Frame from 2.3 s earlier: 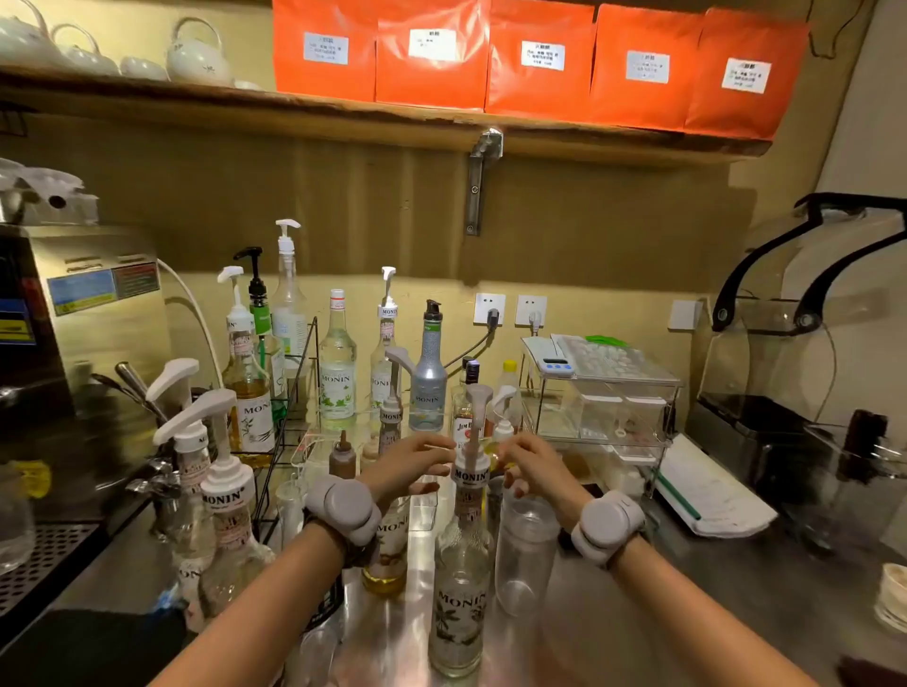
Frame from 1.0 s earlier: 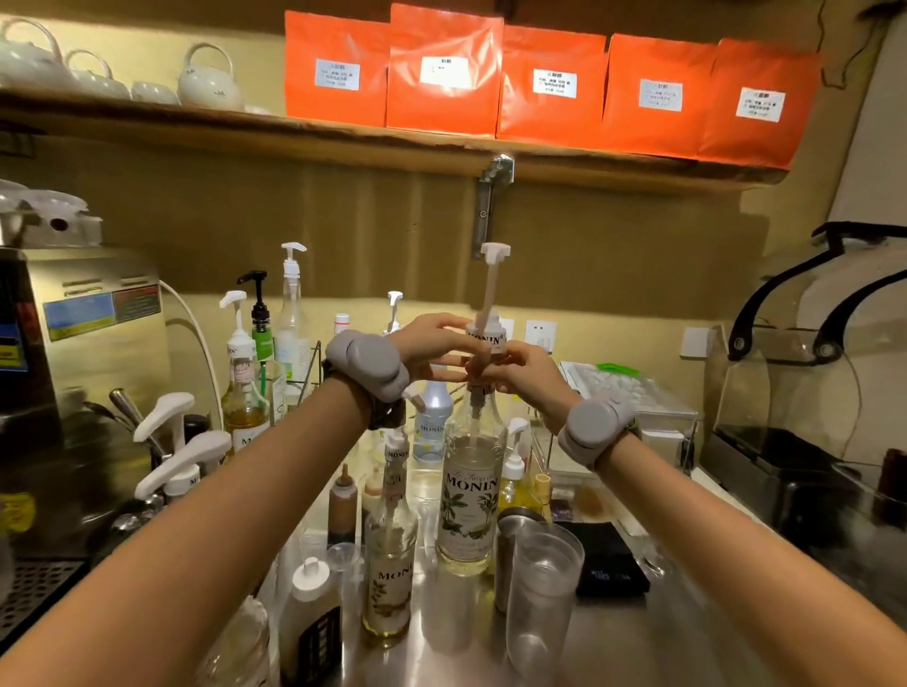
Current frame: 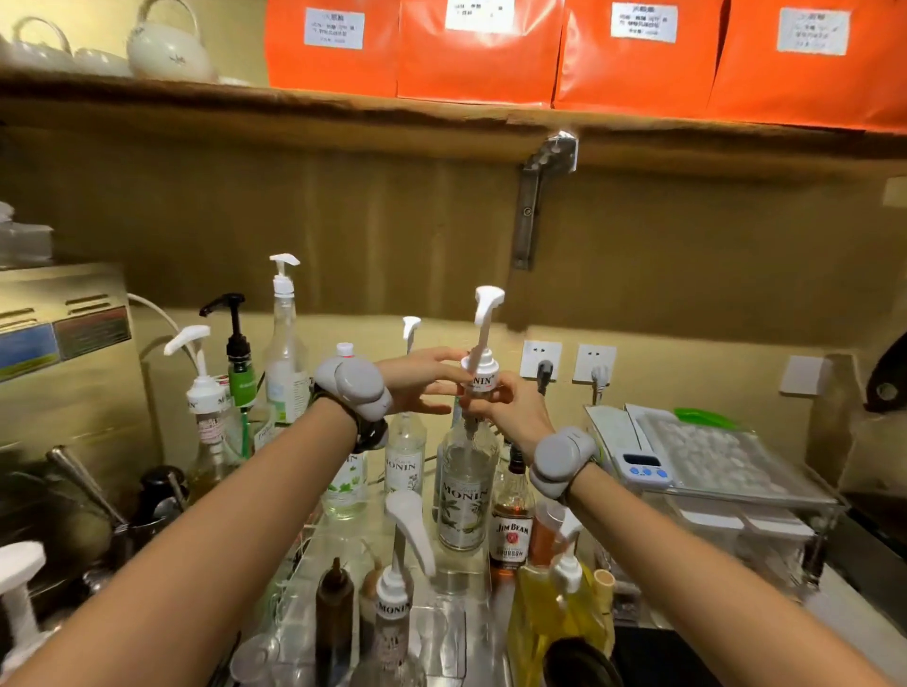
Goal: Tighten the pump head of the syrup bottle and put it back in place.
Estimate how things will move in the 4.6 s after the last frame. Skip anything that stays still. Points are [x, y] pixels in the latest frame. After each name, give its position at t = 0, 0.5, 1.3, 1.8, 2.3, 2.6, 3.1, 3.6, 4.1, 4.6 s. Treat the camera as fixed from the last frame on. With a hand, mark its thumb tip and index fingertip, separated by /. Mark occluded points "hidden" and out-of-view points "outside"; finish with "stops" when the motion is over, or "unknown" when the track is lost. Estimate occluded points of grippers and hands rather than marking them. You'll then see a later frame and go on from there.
clear Monin pump bottle with green leaf label: [466, 479] [456, 512] [451, 533] [451, 528] [456, 530] [454, 546] stops
Monin pump bottle with hazelnut label: [390, 663] [390, 663] [390, 663] [390, 663] [390, 663] [390, 663] [390, 663] [402, 669] [402, 549] [401, 444]
left hand: [479, 378]/[488, 365] [465, 424]/[473, 407] [450, 465]/[462, 452] [450, 462]/[453, 443] [430, 460]/[440, 458] [398, 473]/[408, 479] [390, 560]/[395, 568] [368, 601]/[410, 563] [394, 422]/[410, 424] [400, 296]/[413, 301]
right hand: [464, 406]/[474, 388] [450, 446]/[465, 433] [443, 489]/[456, 479] [444, 476]/[445, 469] [454, 495]/[465, 484] [445, 549]/[444, 531] [410, 632]/[398, 600] [385, 615]/[401, 602] [383, 434]/[406, 432] [389, 315]/[401, 317]

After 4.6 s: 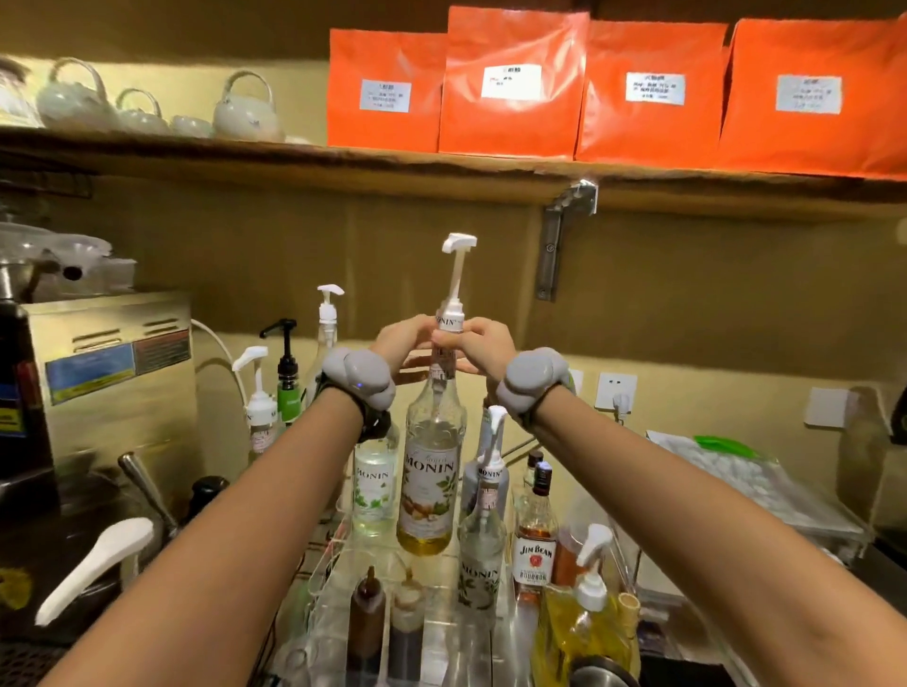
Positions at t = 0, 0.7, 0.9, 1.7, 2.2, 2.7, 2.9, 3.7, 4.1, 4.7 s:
Monin pump bottle with hazelnut label: [432, 460] [423, 496] [425, 516] [421, 548] stops
left hand: [442, 323]/[452, 327] [447, 395]/[448, 390] [445, 419]/[447, 412] [438, 469]/[433, 462] [443, 470]/[426, 454] [460, 481]/[439, 470] [479, 498]/[466, 486] [565, 571]/[554, 559] [564, 607]/[552, 594] [556, 640]/[550, 617]
right hand: [431, 340]/[440, 342] [438, 406]/[437, 395] [439, 430]/[436, 418] [431, 486]/[432, 471] [423, 488]/[444, 473] [450, 497]/[460, 477] [474, 512]/[475, 500] [584, 602]/[585, 607] [594, 608]/[602, 598] [605, 630]/[605, 602]

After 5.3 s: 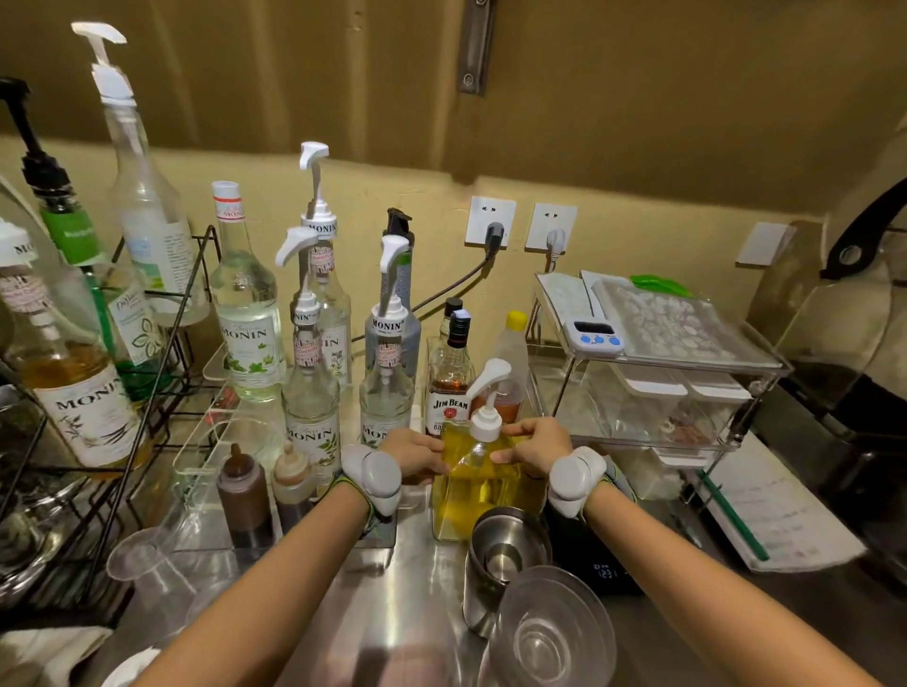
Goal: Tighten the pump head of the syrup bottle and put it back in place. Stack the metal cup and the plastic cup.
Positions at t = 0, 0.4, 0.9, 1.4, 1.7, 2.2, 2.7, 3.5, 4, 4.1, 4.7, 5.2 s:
square pump bottle of yellow syrup: [478, 479] [471, 468] [462, 448] [462, 446] [463, 447] [463, 432] stops
metal cup: [502, 559] [502, 559] [502, 559] [502, 559] [502, 559] [502, 559] [491, 553] [443, 501] [435, 491] [436, 492] [435, 469] [435, 469]
clear plastic cup: [548, 635] [548, 635] [548, 635] [548, 635] [548, 635] [548, 635] [548, 635] [548, 635] [548, 635] [548, 635] [548, 635] [535, 666]
left hand: [444, 473]/[446, 454] [446, 463]/[443, 441] [445, 440]/[432, 417] [449, 440]/[437, 410] [457, 434]/[439, 410] [470, 472]/[454, 454] [481, 543]/[480, 535] [425, 495]/[426, 482] [421, 483]/[420, 476] [423, 481]/[413, 479] [462, 542]/[447, 537] [522, 633]/[508, 628]
right hand: [491, 458]/[500, 432] [484, 447]/[494, 421] [474, 422]/[488, 402] [472, 422]/[486, 403] [474, 422]/[489, 405] [495, 469]/[514, 472] [510, 530]/[523, 529] [465, 483]/[469, 487] [457, 468]/[453, 475] [459, 464]/[463, 471] [513, 507]/[516, 537] [546, 581]/[557, 582]

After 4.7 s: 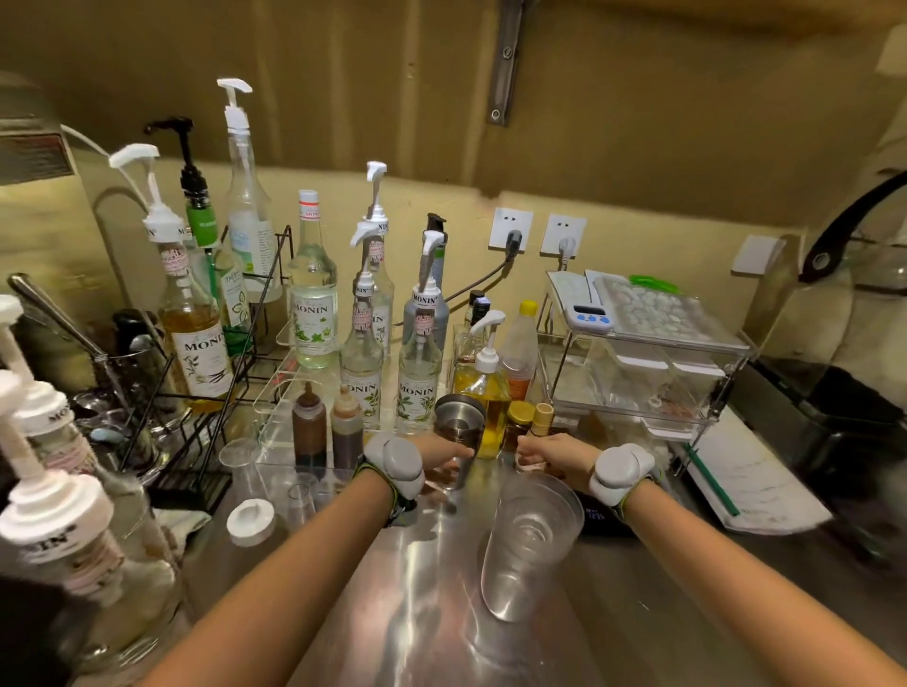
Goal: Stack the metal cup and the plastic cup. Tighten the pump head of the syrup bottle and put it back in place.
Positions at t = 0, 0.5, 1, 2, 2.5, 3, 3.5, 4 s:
clear plastic cup: [529, 543] [526, 541] [523, 504] [512, 443] [508, 436] [495, 448] stops
left hand: [475, 452]/[464, 457] [515, 505]/[506, 509] [513, 480]/[502, 478] [498, 424]/[499, 415] [507, 410]/[496, 398] [479, 415]/[483, 407] [422, 495]/[431, 496] [279, 593]/[297, 586]
right hand: [516, 437]/[517, 457] [536, 480]/[547, 494] [539, 465]/[546, 464] [528, 416]/[529, 414] [520, 406]/[533, 405] [543, 392]/[557, 387] [441, 447]/[434, 443] [282, 528]/[281, 514]

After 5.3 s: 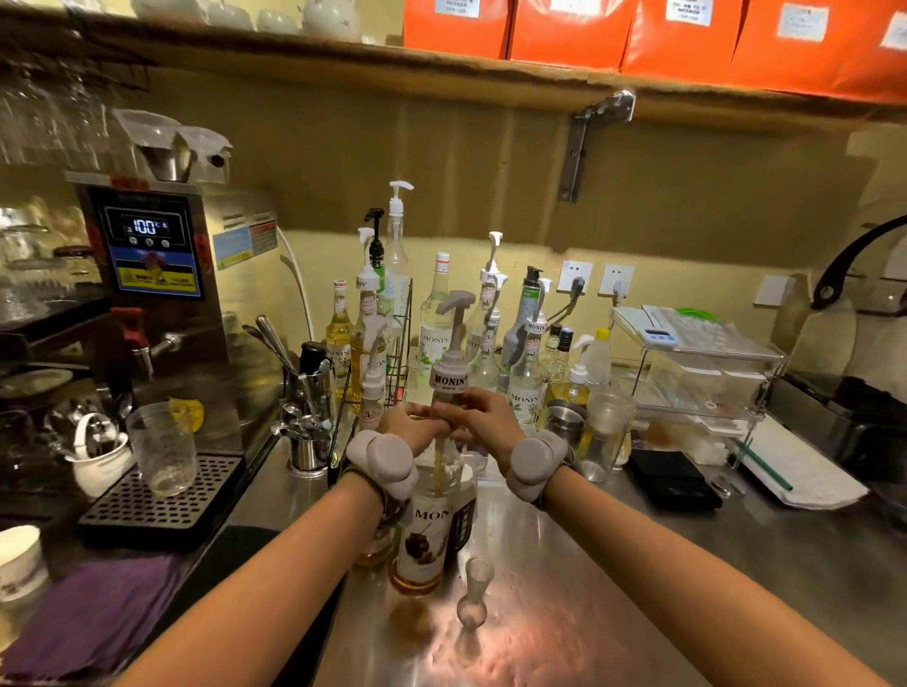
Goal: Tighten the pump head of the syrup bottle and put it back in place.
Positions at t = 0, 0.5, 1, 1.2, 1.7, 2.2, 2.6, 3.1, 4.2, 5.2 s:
Monin pump bottle with caramel label: [429, 510] [436, 400] [431, 320] [434, 309] [412, 311] [419, 322] [413, 327] [414, 337] [397, 342] [397, 342]
Monin pump bottle with red flower label: [373, 425] [373, 425] [373, 425] [373, 425] [373, 425] [373, 425] [373, 425] [373, 425] [373, 425] [343, 479]
left hand: [450, 430]/[437, 420] [446, 301]/[456, 297] [438, 240]/[447, 238] [440, 249]/[448, 249] [422, 274]/[431, 269] [436, 296]/[442, 287] [433, 307]/[439, 298] [434, 330]/[440, 325] [414, 333]/[419, 332] [371, 428]/[385, 412]
right hand: [435, 407]/[439, 398] [451, 294]/[454, 287] [436, 240]/[439, 242] [435, 249]/[439, 248] [426, 273]/[430, 270] [436, 293]/[442, 291] [432, 301]/[438, 300] [431, 327]/[436, 323] [427, 345]/[441, 332] [390, 428]/[383, 412]

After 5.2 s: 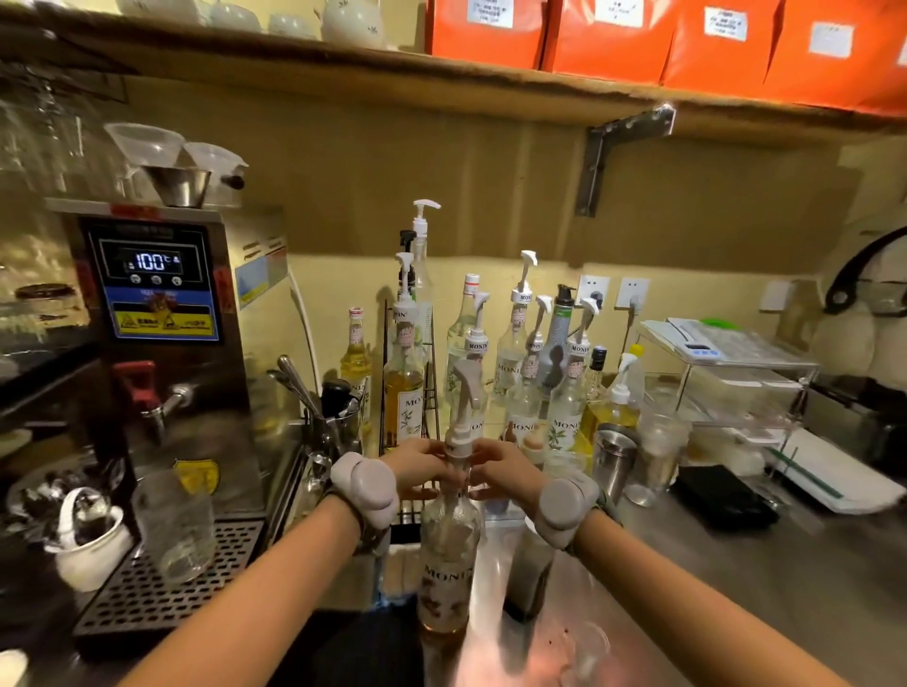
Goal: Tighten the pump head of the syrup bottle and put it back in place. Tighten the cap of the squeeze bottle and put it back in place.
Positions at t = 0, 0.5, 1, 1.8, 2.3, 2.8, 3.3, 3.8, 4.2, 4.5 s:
Monin pump bottle with red flower label: [448, 555] [448, 549] [452, 485] [429, 431] [434, 436] [434, 431] [441, 441] stops
left hand: [459, 484]/[464, 462] [466, 469]/[458, 450] [466, 395]/[458, 385] [444, 370]/[438, 363] [436, 399]/[433, 386] [426, 399]/[425, 389] [435, 410]/[410, 407] [456, 441]/[435, 437] [503, 482]/[500, 477] [516, 489]/[515, 482]
right hand: [475, 482]/[458, 460] [466, 480]/[456, 451] [466, 414]/[458, 389] [441, 385]/[436, 360] [433, 403]/[432, 383] [424, 410]/[424, 385] [453, 423]/[444, 412] [497, 468]/[489, 461] [524, 513]/[514, 498] [541, 529]/[521, 516]

